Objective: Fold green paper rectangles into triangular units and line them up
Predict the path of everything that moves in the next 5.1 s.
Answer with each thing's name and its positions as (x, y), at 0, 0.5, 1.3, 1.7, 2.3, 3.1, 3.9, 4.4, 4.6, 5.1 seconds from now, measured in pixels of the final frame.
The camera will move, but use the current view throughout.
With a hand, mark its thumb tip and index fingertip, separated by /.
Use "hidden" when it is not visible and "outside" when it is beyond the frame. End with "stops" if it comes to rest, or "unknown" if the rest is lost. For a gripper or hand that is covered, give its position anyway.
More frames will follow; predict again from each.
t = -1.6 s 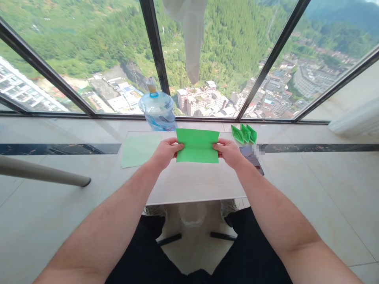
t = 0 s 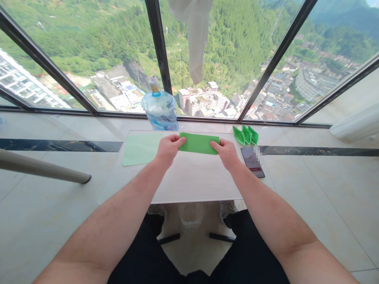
green paper sheet: (199, 144) (198, 142) (199, 144) (199, 143) (200, 144) (200, 145) (200, 146) (200, 146) (199, 146) (206, 159)
left hand: (188, 138)/(183, 142) (187, 137)/(184, 141) (187, 140)/(184, 142) (188, 139)/(185, 142) (187, 140)/(185, 142) (190, 140)/(187, 142) (190, 141)/(187, 143) (189, 140)/(186, 143) (189, 140)/(186, 143) (201, 145)/(196, 147)
right hand: (210, 142)/(213, 147) (212, 140)/(218, 143) (213, 140)/(217, 145) (212, 140)/(217, 145) (213, 140)/(218, 145) (208, 144)/(213, 147) (208, 144)/(212, 147) (208, 144)/(212, 147) (209, 142)/(211, 140) (201, 145)/(204, 148)

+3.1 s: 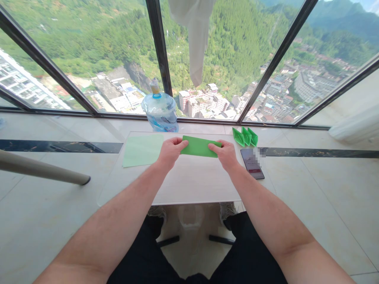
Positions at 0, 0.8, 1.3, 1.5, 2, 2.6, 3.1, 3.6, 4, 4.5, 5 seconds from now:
green paper sheet: (200, 147) (200, 148) (200, 147) (199, 147) (206, 161) (199, 159) (200, 161) (200, 158) (197, 170) (196, 167) (203, 155)
left hand: (190, 142)/(187, 144) (190, 142)/(187, 144) (189, 142)/(186, 145) (189, 142)/(186, 145) (200, 146)/(196, 149) (200, 143)/(194, 146) (195, 140)/(192, 144) (199, 142)/(194, 148) (204, 153)/(197, 157) (202, 153)/(197, 158) (195, 152)/(189, 155)
right hand: (208, 145)/(212, 148) (208, 146)/(212, 149) (207, 145)/(212, 149) (208, 144)/(211, 142) (200, 146)/(204, 150) (202, 141)/(205, 146) (204, 142)/(206, 147) (206, 140)/(208, 145) (201, 149)/(203, 152) (202, 149)/(207, 152) (211, 141)/(216, 146)

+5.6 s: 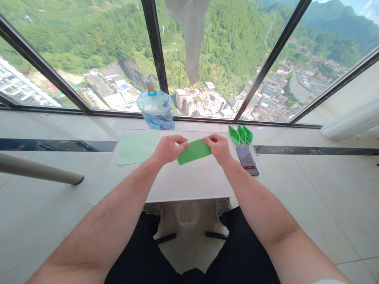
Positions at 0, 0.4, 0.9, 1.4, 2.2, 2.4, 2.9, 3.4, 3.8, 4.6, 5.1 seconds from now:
green paper sheet: (194, 151) (194, 150) (190, 147) (193, 152) (195, 160) stops
left hand: (187, 143)/(187, 144) (192, 147)/(190, 151) (181, 142)/(182, 146) (190, 145)/(190, 149) (190, 159)/(194, 156) (190, 159)/(194, 156) (190, 160)/(193, 158) stops
right hand: (204, 138)/(206, 142) (196, 147)/(195, 148) (210, 139)/(209, 143) (198, 143)/(201, 148) (200, 153)/(203, 156) (201, 154)/(198, 153) (202, 159)/(196, 158) (202, 161)/(195, 159) (202, 162)/(196, 161) stops

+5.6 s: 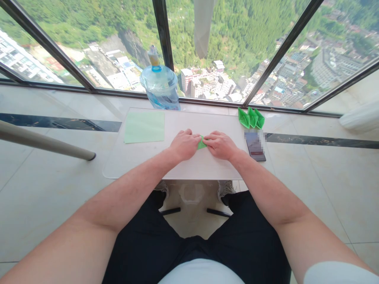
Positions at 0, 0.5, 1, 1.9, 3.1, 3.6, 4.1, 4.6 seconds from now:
green paper sheet: (201, 144) (203, 143) (203, 142) (199, 140) (202, 138) (203, 138) (201, 136) (201, 135)
left hand: (198, 143)/(199, 143) (198, 143)/(200, 143) (196, 144)/(200, 140) (195, 141)/(197, 143) (198, 143)/(198, 141) (197, 149)/(201, 147) stops
right hand: (208, 145)/(202, 145) (218, 145)/(215, 146) (213, 141)/(214, 144) (201, 154)/(203, 148) (214, 144)/(208, 146) (214, 145)/(209, 145) (209, 138)/(211, 139) (210, 138)/(210, 138)

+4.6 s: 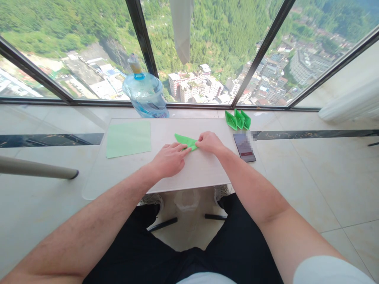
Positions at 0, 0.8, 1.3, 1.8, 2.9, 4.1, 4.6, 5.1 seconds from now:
right hand: (198, 144)/(198, 144) (197, 145)/(198, 144) (197, 144)/(201, 143) (204, 143)/(204, 144) (208, 138)/(208, 138) (194, 146)/(199, 143) (201, 140)/(203, 140) (206, 135)/(205, 134)

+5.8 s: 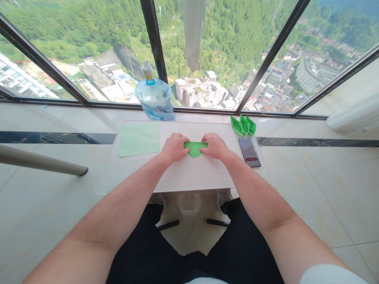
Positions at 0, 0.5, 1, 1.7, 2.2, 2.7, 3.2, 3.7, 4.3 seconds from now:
left hand: (188, 149)/(189, 142) (188, 149)/(189, 144) (187, 146)/(190, 145) (186, 149)/(189, 151) (190, 156)/(194, 151) (188, 155)/(195, 151) (188, 153)/(195, 149) (188, 156)/(193, 151) (198, 162)/(196, 150)
right hand: (202, 149)/(202, 143) (202, 149)/(198, 144) (202, 145)/(198, 145) (199, 149)/(198, 150) (201, 151)/(199, 152) (201, 159)/(199, 153) (200, 154)/(202, 150) (201, 154)/(204, 149) (201, 154)/(199, 145)

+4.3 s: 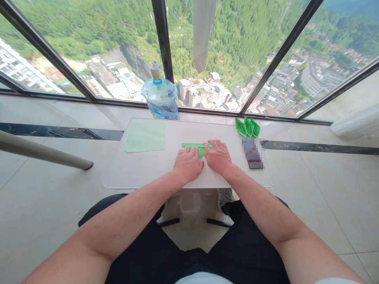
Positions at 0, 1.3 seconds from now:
left hand: (202, 160)/(200, 149) (203, 161)/(192, 145)
right hand: (206, 153)/(204, 144) (210, 149)/(215, 149)

